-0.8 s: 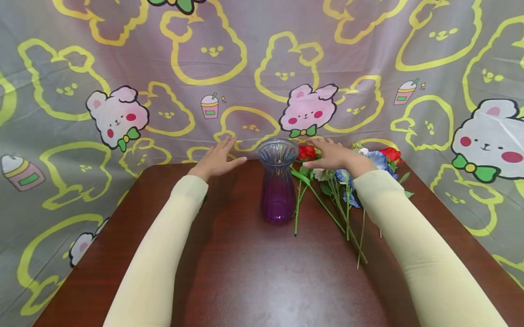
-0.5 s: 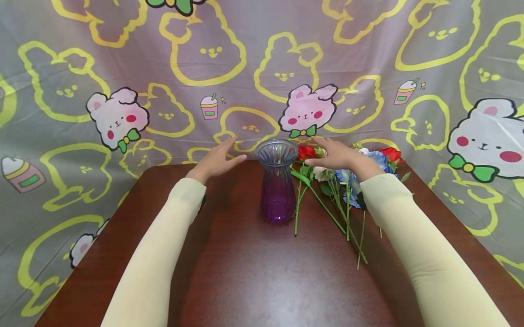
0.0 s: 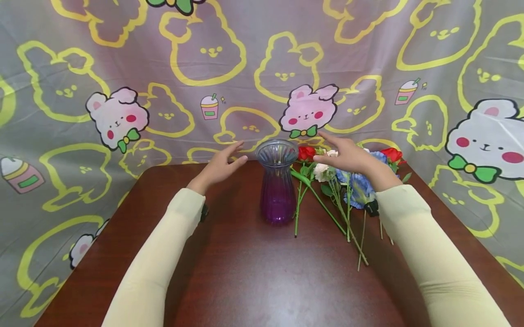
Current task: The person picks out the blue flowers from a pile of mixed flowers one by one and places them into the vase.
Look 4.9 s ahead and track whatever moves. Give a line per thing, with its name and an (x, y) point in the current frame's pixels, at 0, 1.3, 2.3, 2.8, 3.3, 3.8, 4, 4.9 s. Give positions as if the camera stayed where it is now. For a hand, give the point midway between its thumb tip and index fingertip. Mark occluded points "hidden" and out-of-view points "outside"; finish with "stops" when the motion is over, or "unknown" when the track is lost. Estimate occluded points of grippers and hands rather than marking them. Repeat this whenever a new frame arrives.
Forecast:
blue artificial flower: (359, 190) (359, 190) (359, 190) (359, 190) (357, 186) (358, 187) (362, 184) (368, 163)
left hand: (245, 149) (273, 175) stops
right hand: (316, 144) (360, 160) (372, 208) (368, 220) (363, 230) (363, 230) (365, 227) (365, 205)

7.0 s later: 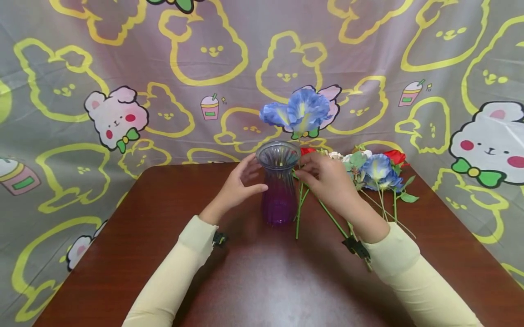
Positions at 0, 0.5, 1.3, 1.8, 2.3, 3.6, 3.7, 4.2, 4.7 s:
blue artificial flower: (303, 114) (273, 123) (248, 136) (247, 139) (238, 135) (215, 99) (210, 93) (186, 81) (214, 88)
left hand: (262, 169) (254, 163) (255, 168) (255, 168) (250, 163) (235, 128) (232, 123) (217, 102) (233, 111)
right hand: (298, 171) (276, 178) (259, 189) (259, 191) (267, 190) (286, 178) stops

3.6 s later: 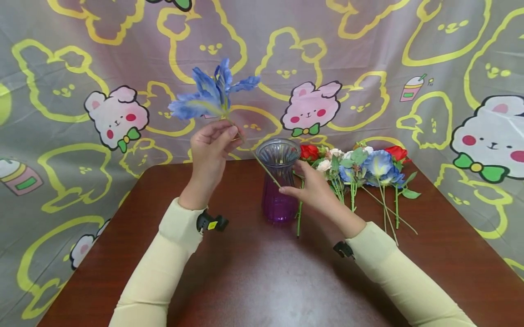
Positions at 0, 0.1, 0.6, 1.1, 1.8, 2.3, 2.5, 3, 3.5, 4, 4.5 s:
blue artificial flower: (213, 97) (208, 91) (184, 79) (212, 86) (251, 104) (255, 107) (257, 110) (264, 118) (266, 121) (275, 125) (279, 146)
left hand: (233, 126) (230, 121) (216, 100) (232, 109) (260, 129) (263, 131) (265, 133) (270, 139) (270, 139) (270, 139) (264, 143)

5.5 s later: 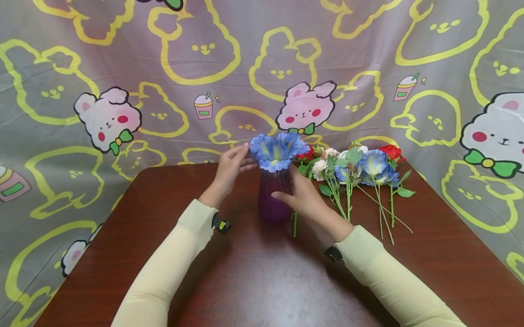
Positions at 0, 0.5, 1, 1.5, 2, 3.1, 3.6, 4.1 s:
left hand: (252, 147) (260, 166) (269, 172) stops
right hand: (278, 178) (278, 178) (278, 178) (278, 178) (277, 177) (345, 182) (380, 209) (385, 220)

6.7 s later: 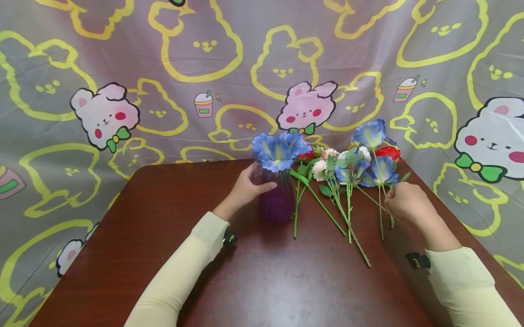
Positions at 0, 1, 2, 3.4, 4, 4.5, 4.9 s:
blue artificial flower: hidden (342, 97) (300, 90) (234, 123) (223, 141) (223, 143) (219, 136)
left hand: (270, 171) (271, 172) (271, 172) (249, 167) (244, 166) (241, 166) (237, 160)

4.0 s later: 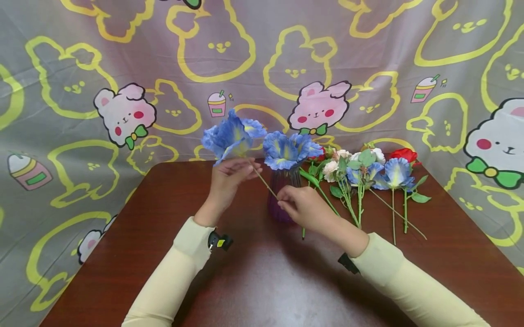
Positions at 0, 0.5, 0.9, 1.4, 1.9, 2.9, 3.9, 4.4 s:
blue artificial flower: (234, 140) (235, 142) (231, 135) (213, 125) (203, 118) (179, 97) (177, 94) (209, 101)
left hand: (254, 164) (251, 164) (247, 159) (235, 148) (226, 140) (213, 118) (214, 113) (235, 123)
right hand: (279, 203) (277, 205) (280, 198) (296, 185) (291, 181) stops

